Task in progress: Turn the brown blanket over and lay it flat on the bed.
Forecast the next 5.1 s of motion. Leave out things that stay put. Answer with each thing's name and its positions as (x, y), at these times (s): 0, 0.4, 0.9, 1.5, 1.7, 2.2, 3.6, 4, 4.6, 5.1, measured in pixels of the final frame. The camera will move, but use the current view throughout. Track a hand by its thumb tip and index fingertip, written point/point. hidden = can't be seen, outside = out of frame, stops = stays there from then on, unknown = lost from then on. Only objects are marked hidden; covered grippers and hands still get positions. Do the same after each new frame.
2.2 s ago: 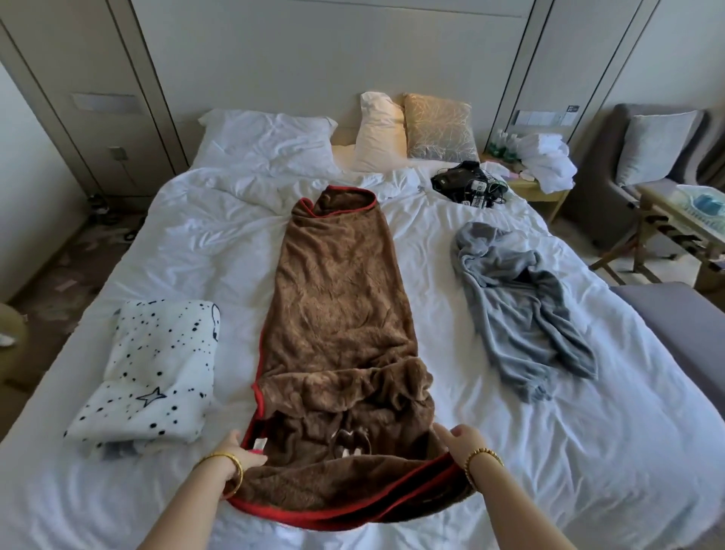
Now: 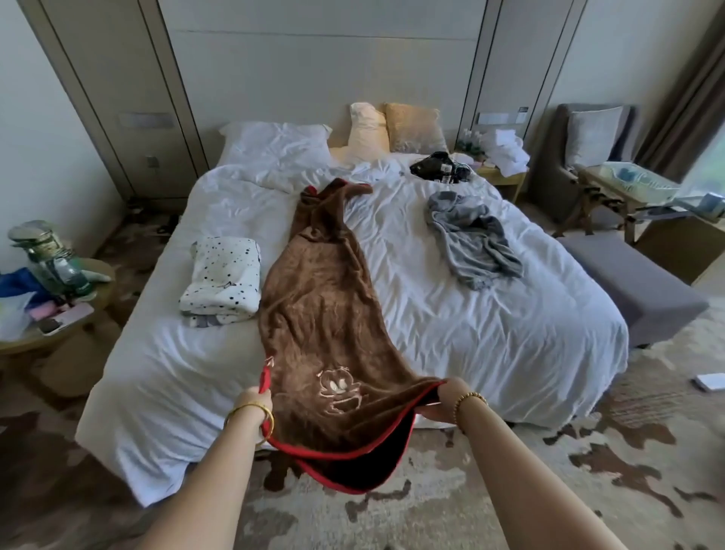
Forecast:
brown blanket with red trim: (328, 329) (355, 252) (362, 248) (354, 275) (352, 265) (336, 253) (354, 243) (357, 244) (361, 231) (365, 250)
right hand: (433, 394)/(424, 387) (428, 222)/(425, 206) (463, 297)/(449, 288) (439, 359)/(435, 363) (421, 328)/(414, 332) (370, 272)/(368, 275) (357, 232)/(367, 224) (363, 240)/(368, 237) (377, 216)/(376, 221) (374, 237)/(382, 238)

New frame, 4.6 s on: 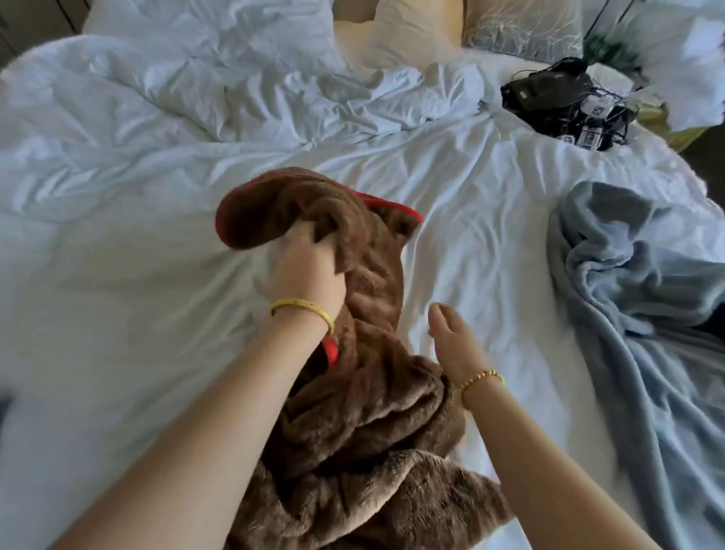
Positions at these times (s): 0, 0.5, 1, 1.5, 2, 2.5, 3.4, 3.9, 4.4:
brown blanket with red trim: (362, 374) (370, 416) (386, 414) (367, 435) (377, 433) (373, 433) (352, 443) (346, 446) (345, 439)
left hand: (333, 250)/(339, 234) (378, 373)/(371, 373) (373, 301)/(369, 302) (368, 399)/(377, 400) (374, 309)/(377, 307) (368, 337)/(365, 343) (348, 342)/(369, 358) (343, 350)/(366, 323) (356, 325)/(363, 330)
right hand: (427, 304)/(418, 310) (404, 354)/(426, 344) (447, 338)/(442, 328) (413, 373)/(455, 356) (424, 362)/(451, 334) (457, 363)/(462, 347) (361, 356)/(362, 362) (361, 343)/(355, 333) (363, 362)/(341, 325)

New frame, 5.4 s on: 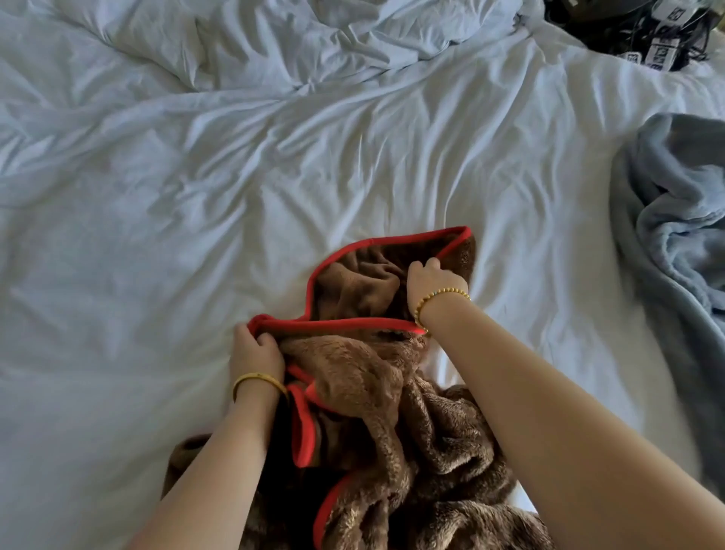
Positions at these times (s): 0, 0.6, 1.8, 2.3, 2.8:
brown blanket with red trim: (368, 414) (375, 474) hidden (244, 4) (306, 510)
left hand: (260, 337)/(256, 329) (291, 344)/(275, 353) unknown
right hand: (419, 295)/(420, 272) (447, 391)/(440, 341) unknown

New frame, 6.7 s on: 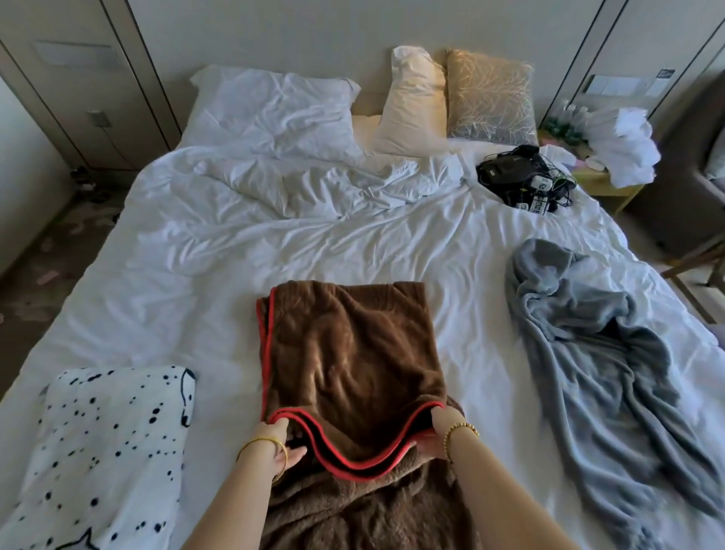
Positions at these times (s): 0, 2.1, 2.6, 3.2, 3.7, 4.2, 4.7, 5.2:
brown blanket with red trim: (351, 414) (360, 310) (366, 370) (366, 290) (356, 383) (356, 425) (357, 452) (367, 525)
left hand: (287, 425)/(278, 431) (275, 113)/(267, 101) (296, 375)/(291, 351) (290, 127)/(266, 88) (278, 392)/(280, 368) (275, 460)/(237, 448) (241, 539)/outside outside
right hand: (427, 412)/(432, 406) (453, 124)/(460, 94) (430, 373)/(436, 369) (467, 151)/(475, 128) (435, 388)/(436, 385) (444, 449)/(458, 453) (485, 548)/outside outside

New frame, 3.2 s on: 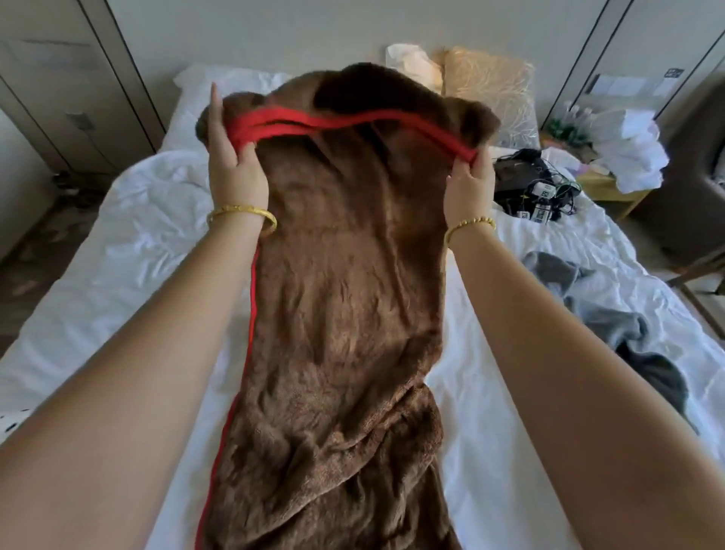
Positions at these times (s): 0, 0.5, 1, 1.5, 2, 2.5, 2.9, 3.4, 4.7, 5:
brown blanket with red trim: (340, 329) (338, 419) (337, 465) (338, 495) outside outside outside outside outside outside
left hand: (243, 139)/(214, 92) (248, 432)/(254, 402) (243, 512)/(201, 497) outside outside outside outside outside unknown
right hand: (457, 165)/(467, 137) (426, 424)/(427, 419) (436, 495)/(452, 497) outside outside outside outside outside outside (484, 548)/(471, 507)

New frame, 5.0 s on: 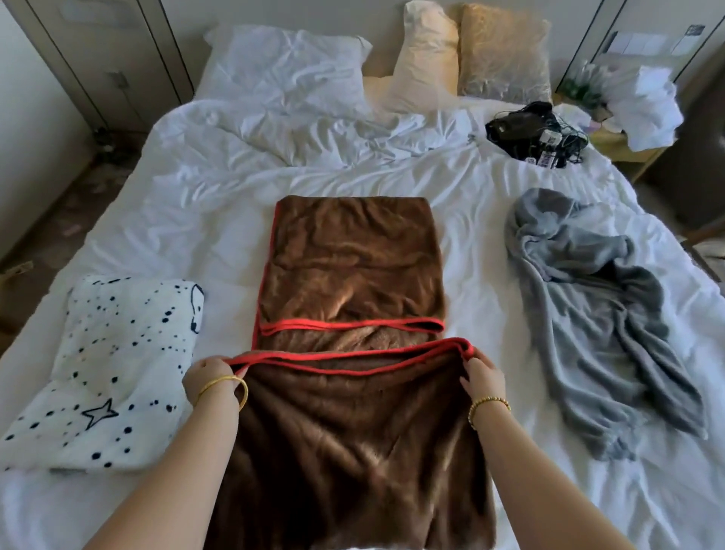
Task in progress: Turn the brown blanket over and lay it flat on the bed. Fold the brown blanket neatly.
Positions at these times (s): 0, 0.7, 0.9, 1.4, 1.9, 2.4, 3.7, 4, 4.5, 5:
brown blanket with red trim: (353, 369) (352, 331) (353, 327) (352, 307) (352, 307) (355, 279) (346, 407) (345, 411) stops
left hand: (228, 340)/(234, 353) (317, 335)/(312, 309) (309, 323)/(302, 307) (306, 295)/(300, 290) (321, 220)/(332, 192) (322, 218)/(316, 208) (284, 374)/(266, 355) (269, 488)/(277, 462) (297, 455)/(296, 439) (321, 419)/(311, 394)
right hand: (468, 369)/(460, 346) (390, 340)/(389, 322) (397, 332)/(392, 317) (395, 297)/(401, 290) (381, 222)/(376, 212) (386, 215)/(387, 213) (442, 400)/(437, 381) (449, 483)/(434, 459) (432, 489)/(426, 464) (417, 416)/(424, 394)

